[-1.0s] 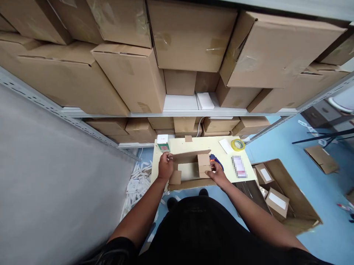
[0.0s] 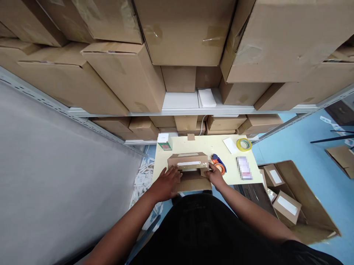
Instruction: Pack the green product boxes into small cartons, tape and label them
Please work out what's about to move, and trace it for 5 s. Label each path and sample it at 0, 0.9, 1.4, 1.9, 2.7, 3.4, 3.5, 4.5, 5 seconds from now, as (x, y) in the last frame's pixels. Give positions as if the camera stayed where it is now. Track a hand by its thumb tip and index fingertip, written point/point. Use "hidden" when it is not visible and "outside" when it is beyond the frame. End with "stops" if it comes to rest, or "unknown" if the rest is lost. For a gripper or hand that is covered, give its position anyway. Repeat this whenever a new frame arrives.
orange and blue tape dispenser: (218, 164) (218, 164) (211, 161) (218, 163) (185, 161) (184, 164) (184, 164) (210, 159) (225, 160)
left hand: (178, 192)/(183, 175) (177, 165)/(180, 160) (178, 165)/(180, 159) (180, 167)/(184, 164) (177, 162)/(179, 163) (167, 167)/(169, 170) (170, 167)/(171, 169) (185, 175)/(180, 156) (186, 175)/(181, 155)
right hand: (206, 172)/(204, 164) (204, 168)/(205, 162) (211, 162)/(210, 155) (221, 164)/(221, 164) (193, 165)/(189, 156) (189, 169)/(187, 159) (190, 169)/(187, 158) (216, 164)/(211, 154) (231, 164)/(225, 153)

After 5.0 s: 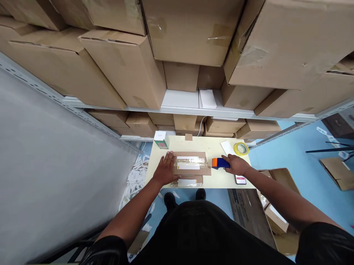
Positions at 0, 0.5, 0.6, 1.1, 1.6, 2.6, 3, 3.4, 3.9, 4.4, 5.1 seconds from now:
small brown carton with white labels: (189, 168) (189, 168) (189, 168) (187, 168) (187, 169) (191, 174) (194, 168) (193, 170) (192, 168) (191, 169) (161, 231)
orange and blue tape dispenser: (221, 163) (220, 181) (220, 179) (214, 163) (215, 159) (220, 162) stops
left hand: (180, 176)/(176, 155) (180, 177)/(175, 155) (180, 175)/(175, 156) (173, 164)/(171, 157) (173, 165)/(173, 160) (173, 162)/(175, 168) (171, 168)/(173, 170) (179, 182)/(174, 164) (184, 174)/(173, 160) (167, 170)/(169, 166) outside
right hand: (226, 168)/(221, 156) (218, 178)/(221, 176) (218, 177)/(221, 177) (217, 169)/(219, 162) (212, 164)/(212, 161) (212, 162)/(209, 168) (215, 167)/(209, 167) (209, 174)/(208, 168) (206, 172)/(208, 168) (209, 172)/(210, 169) (178, 203)/(177, 197)

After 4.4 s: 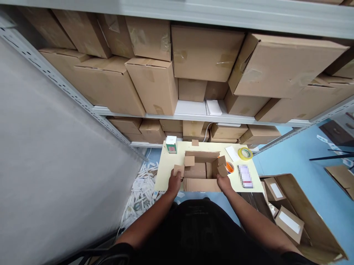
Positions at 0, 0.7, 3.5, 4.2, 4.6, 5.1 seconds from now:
small brown carton with white labels: (200, 171) (179, 223) outside (190, 200) (193, 169) (189, 167)
crumpled white packing paper: hidden hidden hidden (179, 209) (185, 173) (182, 165)
left hand: (179, 170)/(179, 168) outside unknown
right hand: (217, 173)/(218, 171) (192, 197)/(190, 192) outside (209, 197)/(209, 194) (206, 173)/(208, 169) (211, 184)/(211, 184)

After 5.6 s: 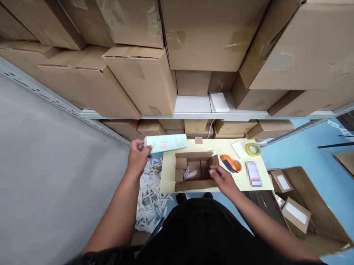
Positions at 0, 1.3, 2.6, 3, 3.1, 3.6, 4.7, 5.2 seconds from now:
small brown carton with white labels: (195, 172) (188, 176) (191, 171) (191, 169) (191, 172) (151, 253) outside outside
green and white product box: (166, 143) (196, 176) (189, 176) (193, 176) (193, 180) outside outside outside
crumpled white packing paper: (190, 173) (190, 173) (190, 173) (194, 172) (193, 177) outside outside outside
left hand: (152, 146)/(145, 143) (181, 184)/(178, 174) (171, 184)/(163, 180) (179, 190)/(181, 190) (180, 199)/(181, 199) outside unknown
right hand: (211, 171)/(209, 170) (206, 175)/(211, 165) (212, 182)/(213, 187) (208, 175)/(207, 174) (208, 175)/(207, 175) (162, 264)/(168, 256) outside outside

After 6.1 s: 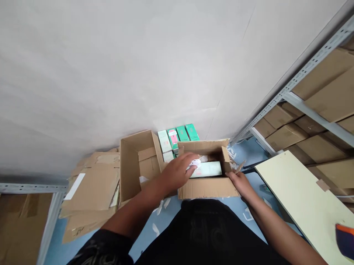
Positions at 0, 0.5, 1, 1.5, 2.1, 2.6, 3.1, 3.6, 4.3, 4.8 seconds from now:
small brown carton with white labels: (206, 170) (239, 179) (305, 188) (317, 188) (311, 183) (320, 182) (320, 180) (321, 180) (319, 181) (323, 179)
orange and blue tape dispenser: (345, 238) (345, 238) (345, 238) (345, 238) (345, 238) (345, 238) (345, 238) (345, 238) (342, 226) (345, 186)
green and white product box: (206, 169) (236, 178) (296, 189) (306, 188) (305, 185) hidden hidden hidden hidden hidden
crumpled white packing paper: (204, 158) (236, 167) (298, 183) (304, 184) (305, 181) (305, 181) (305, 181) hidden hidden hidden
crumpled white paper wad: (195, 163) (221, 175) (285, 179) (299, 176) hidden hidden hidden hidden hidden hidden
left hand: (195, 167)/(200, 159) (218, 165)/(210, 147) (292, 176)/(284, 168) (302, 172)/(302, 166) (285, 168)/(300, 172) (299, 171)/(306, 162) (302, 169)/(313, 156) (306, 170)/(305, 171) (303, 171)/(306, 172) (319, 166)/(311, 169)
right hand: (226, 173)/(225, 177) (265, 189)/(261, 193) (316, 208)/(307, 206) (326, 206)/(329, 204) (323, 203)/(329, 198) (343, 209)/(340, 207) (325, 202)/(338, 202) (341, 219)/(345, 219) (347, 229)/(347, 234) outside

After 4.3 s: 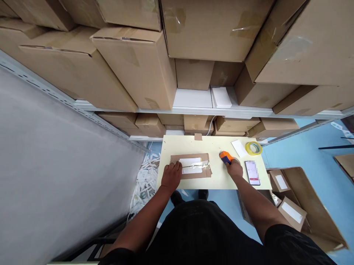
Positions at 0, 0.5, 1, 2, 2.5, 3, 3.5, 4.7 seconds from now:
small brown carton with white labels: (191, 166) (189, 169) (185, 174) (187, 170) (190, 167) (192, 165) (191, 165) (196, 161)
orange and blue tape dispenser: (227, 158) (199, 161) (182, 165) (189, 167) (205, 162) (224, 166) (227, 184) (226, 165)
left hand: (179, 170)/(182, 164) (177, 162)/(180, 164) (170, 162)/(174, 164) (168, 170)/(167, 161) (182, 179)/(177, 162) (183, 179)/(178, 161) (182, 177)/(178, 161) (181, 176)/(178, 163)
right hand: (228, 163)/(231, 162) (199, 156)/(206, 163) (182, 161)/(189, 165) (187, 163)/(196, 164) (204, 159)/(211, 162) (221, 160)/(229, 165) (224, 173)/(228, 181) (211, 172)/(210, 163)

